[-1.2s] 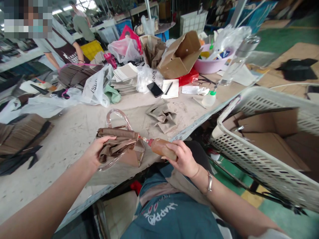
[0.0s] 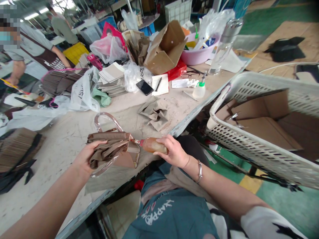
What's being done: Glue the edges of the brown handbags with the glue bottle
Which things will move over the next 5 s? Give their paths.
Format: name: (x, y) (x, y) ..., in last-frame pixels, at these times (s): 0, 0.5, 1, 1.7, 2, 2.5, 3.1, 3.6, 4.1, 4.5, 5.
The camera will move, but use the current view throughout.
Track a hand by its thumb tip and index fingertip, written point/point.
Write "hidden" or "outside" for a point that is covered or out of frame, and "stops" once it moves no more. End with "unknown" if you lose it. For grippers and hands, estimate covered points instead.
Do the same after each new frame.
amber glue bottle with red nozzle: (153, 146) (155, 146) (154, 149) (155, 151) (154, 156) (153, 155) (151, 154) (153, 156) (154, 154) (154, 149) (155, 154)
right hand: (155, 155)/(156, 142) (157, 154)/(158, 142) (157, 156)/(158, 144) (156, 156)/(157, 147) (156, 159)/(157, 150) (155, 161)/(155, 150) (155, 161)/(154, 150) (154, 159)/(156, 150) (155, 155)/(158, 148) (156, 155)/(158, 145) (157, 160)/(158, 149)

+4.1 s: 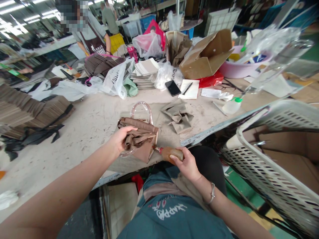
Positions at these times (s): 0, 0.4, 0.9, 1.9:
amber glue bottle with red nozzle: (171, 154) (174, 149) (174, 154) (184, 143)
right hand: (172, 155)/(176, 150) (175, 156)/(180, 147) (175, 161)/(179, 151) (185, 148)/(191, 140)

